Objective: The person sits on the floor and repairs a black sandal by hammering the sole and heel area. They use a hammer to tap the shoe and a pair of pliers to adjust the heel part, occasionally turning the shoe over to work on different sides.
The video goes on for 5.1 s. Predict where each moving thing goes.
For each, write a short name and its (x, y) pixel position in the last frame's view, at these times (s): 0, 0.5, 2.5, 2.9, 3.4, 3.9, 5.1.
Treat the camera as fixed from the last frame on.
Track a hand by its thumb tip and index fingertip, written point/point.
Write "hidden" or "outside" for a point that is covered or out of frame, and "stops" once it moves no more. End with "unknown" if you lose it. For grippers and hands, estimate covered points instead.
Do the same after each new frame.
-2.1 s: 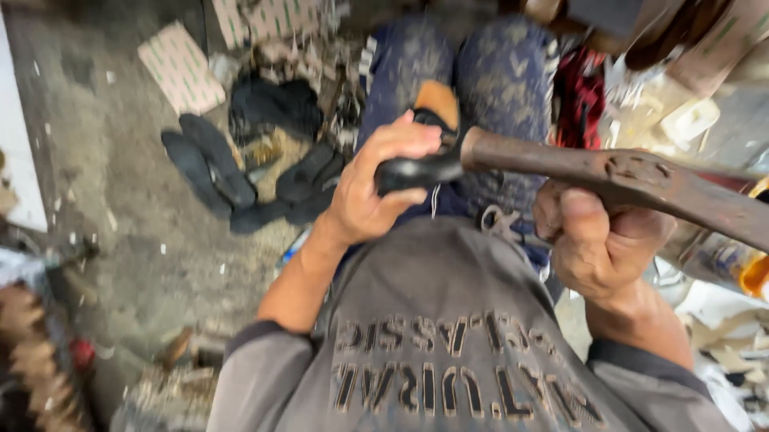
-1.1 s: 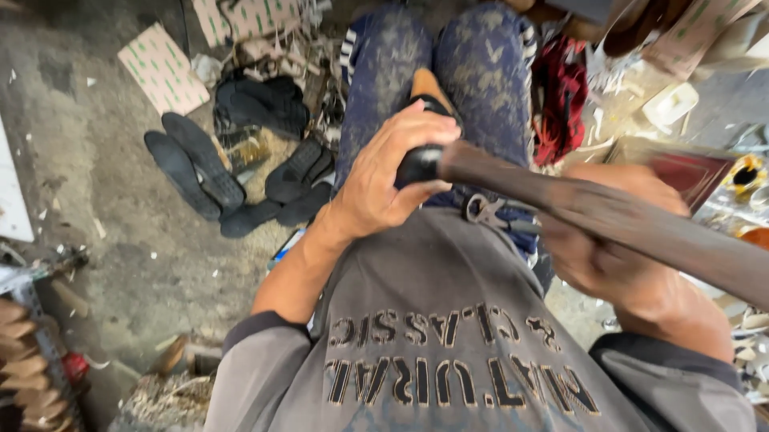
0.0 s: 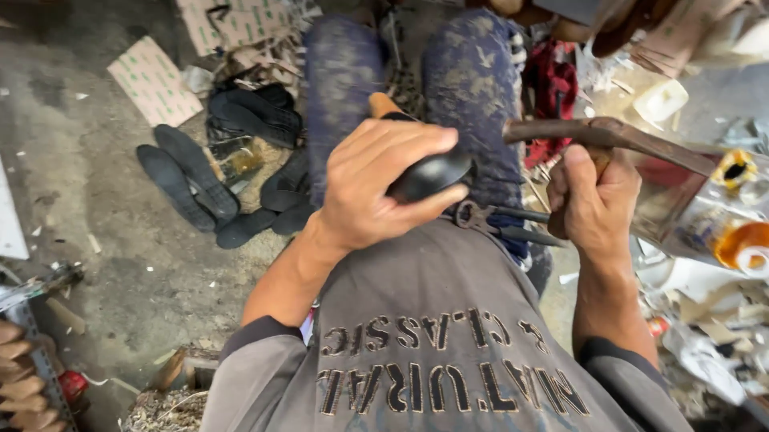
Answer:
black strapped sandal on a wooden last: (421, 158) (452, 126) (349, 152) (345, 147) (340, 157) (365, 165) (310, 142)
cobbler's hammer with a wooden handle: (603, 133) (678, 165) (432, 183) (522, 168) (492, 146) (487, 200) (487, 180)
left hand: (468, 184)/(447, 140) (531, 161)/(511, 129) (260, 154)/(347, 158) (255, 157)/(343, 160) (218, 166)/(298, 183) (320, 132)/(377, 105) (261, 136)/(293, 120)
right hand: (575, 145)/(565, 190) (625, 172)/(612, 200) (426, 194)/(429, 188) (460, 187)/(467, 195) (481, 176)/(485, 213) (483, 220)/(517, 221) (528, 193)/(558, 206)

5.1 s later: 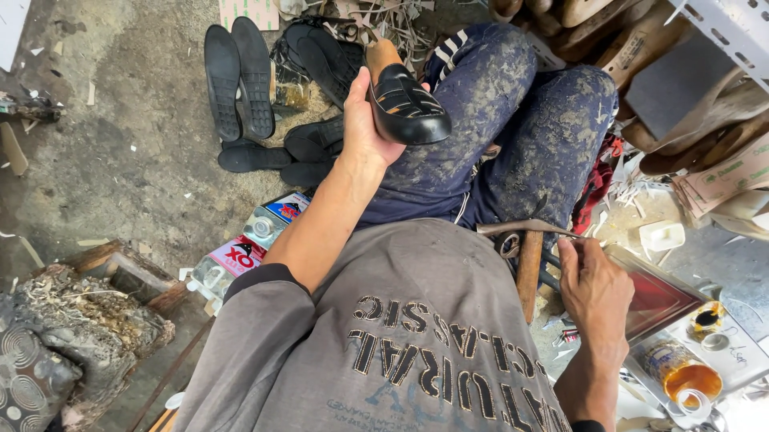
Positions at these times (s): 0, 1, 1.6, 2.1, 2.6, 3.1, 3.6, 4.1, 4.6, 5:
black strapped sandal on a wooden last: (402, 98) (546, 195) (563, 187) outside hidden hidden hidden hidden hidden hidden
left hand: (364, 68)/(399, 71) (535, 217)/(573, 141) (511, 215)/(575, 162) (502, 221)/(530, 195) (509, 212)/(535, 177) (513, 201)/(536, 170) (541, 177)/(543, 170) (544, 171)/(537, 171) (534, 174)/(532, 173) (639, 168)/(680, 24)
right hand: (563, 243)/(581, 267) (579, 216)/(535, 192) (599, 229)/(571, 191) outside unknown

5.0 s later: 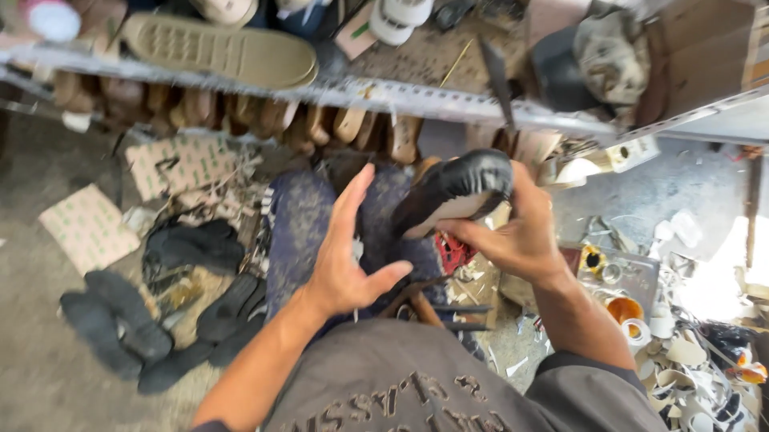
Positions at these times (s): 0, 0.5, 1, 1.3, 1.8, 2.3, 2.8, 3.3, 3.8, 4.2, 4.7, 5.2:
black sandal on a wooden last with a pleated toe edge: (451, 196) (341, 235) (337, 218) (337, 212) (334, 207) (342, 213) (341, 237) (354, 256) (333, 256) (315, 244) (332, 254) (346, 260)
cobbler's hammer with a wooden handle: (415, 292) (415, 292) (415, 292) (415, 292) (415, 292) (412, 290) (500, 136) (522, 102) (518, 129) (518, 129) hidden hidden
metal pincer pliers with black handles: (442, 316) (442, 316) (442, 316) (442, 316) (442, 316) (442, 316) (442, 316) (442, 316) (457, 327) (414, 299) (366, 300) (383, 309)
left hand: (409, 264)/(363, 175) (350, 205)/(331, 167) (332, 177)/(333, 176) (332, 176)/(331, 166) (334, 167)/(339, 168) (355, 207)/(348, 176) (361, 265)/(358, 226) (364, 303)/(376, 266) (373, 294)/(367, 278) (350, 252)/(337, 212) (357, 268)/(348, 226) (348, 288)/(360, 252)
right hand: (447, 220)/(478, 167) (381, 202)/(385, 174) (360, 178)/(365, 180) (361, 178)/(363, 180) (350, 167)/(352, 170) (417, 313)/(438, 301) (517, 170)/(515, 153) (508, 108)/(527, 109) (449, 324)/(454, 315) (404, 337)/(395, 327) (371, 359)/(344, 318) (417, 361)/(381, 340)

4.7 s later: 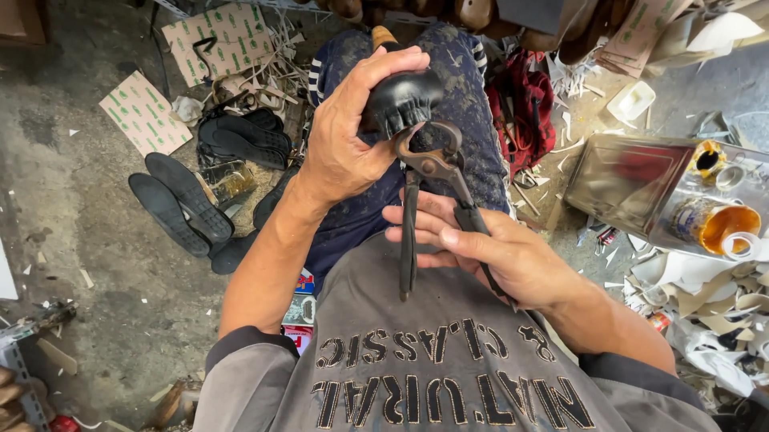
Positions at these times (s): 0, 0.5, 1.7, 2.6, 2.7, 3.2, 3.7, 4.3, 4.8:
black sandal on a wooden last with a pleated toe edge: (399, 89) (413, 106) (431, 119) (407, 93) (404, 89) (394, 78) (394, 94) (384, 100) (370, 82)
metal pincer pliers with black handles: (433, 170) (465, 170) (488, 186) (436, 155) (436, 153) (428, 146) (426, 175) (420, 183) (400, 164)
left hand: (425, 125)/(416, 64) (414, 148)/(430, 104) (407, 172)/(460, 131) (396, 125)/(430, 88) (399, 117)/(423, 82) (406, 110)/(410, 72) (417, 152)/(399, 96) (381, 143)/(388, 109) (359, 96)/(371, 68)
right hand: (441, 233)/(404, 194) (500, 236)/(451, 215) (524, 258)/(510, 274) (454, 212)/(446, 208) (452, 209)/(441, 191) (441, 193)/(444, 199) (449, 217)/(437, 187) (433, 210)/(424, 187) (427, 204)/(413, 171)

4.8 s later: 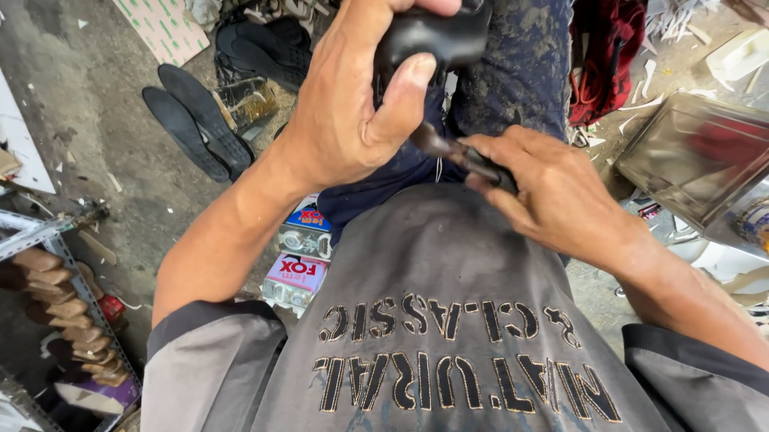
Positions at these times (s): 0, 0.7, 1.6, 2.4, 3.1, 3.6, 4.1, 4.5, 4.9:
black sandal on a wooden last with a pleated toe edge: (435, 36) (444, 22) (469, 73) (436, 20) (437, 29) (412, 28) outside outside outside
metal pincer pliers with black handles: (454, 152) (470, 108) (476, 173) (444, 110) (430, 116) (409, 125) (497, 161) stops
left hand: (417, 58)/(439, 12) (417, 54)/(436, 0) (458, 118)/(469, 65) (404, 34)/outside (404, 50)/outside (391, 51)/(397, 5) (432, 18)/outside outside outside
right hand: (472, 184)/(463, 142) (504, 155)/(480, 113) (506, 179)/(510, 166) (477, 118)/(458, 95) (441, 143)/(443, 116) (413, 142)/(417, 138) outside outside outside

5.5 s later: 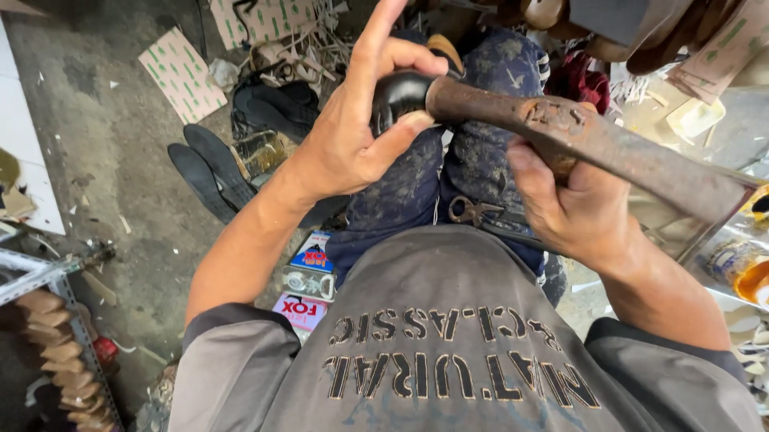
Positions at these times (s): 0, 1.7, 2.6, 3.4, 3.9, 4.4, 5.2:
black sandal on a wooden last with a pleated toe edge: (411, 94) (383, 145) (418, 150) (435, 115) (478, 108) (474, 115) (470, 117)
cobbler's hammer with a wooden handle: (555, 125) (423, 146) (465, 120) outside hidden hidden hidden
metal pincer pliers with black handles: (481, 216) (481, 216) (481, 216) (481, 216) (480, 217) (515, 226) (486, 212)
left hand: (428, 113)/(396, 3) (378, 133)/(352, 81) (403, 141)/(384, 99) (437, 102)/(456, 33) (458, 75)/(478, 43) (468, 71)/(461, 70) (461, 145)/(467, 59)
right hand: (520, 153)/(523, 171) (408, 162)/(430, 154) (430, 146)/(452, 143) outside (502, 214)/(521, 212) (530, 259)/(505, 254) (519, 260)/(487, 233)

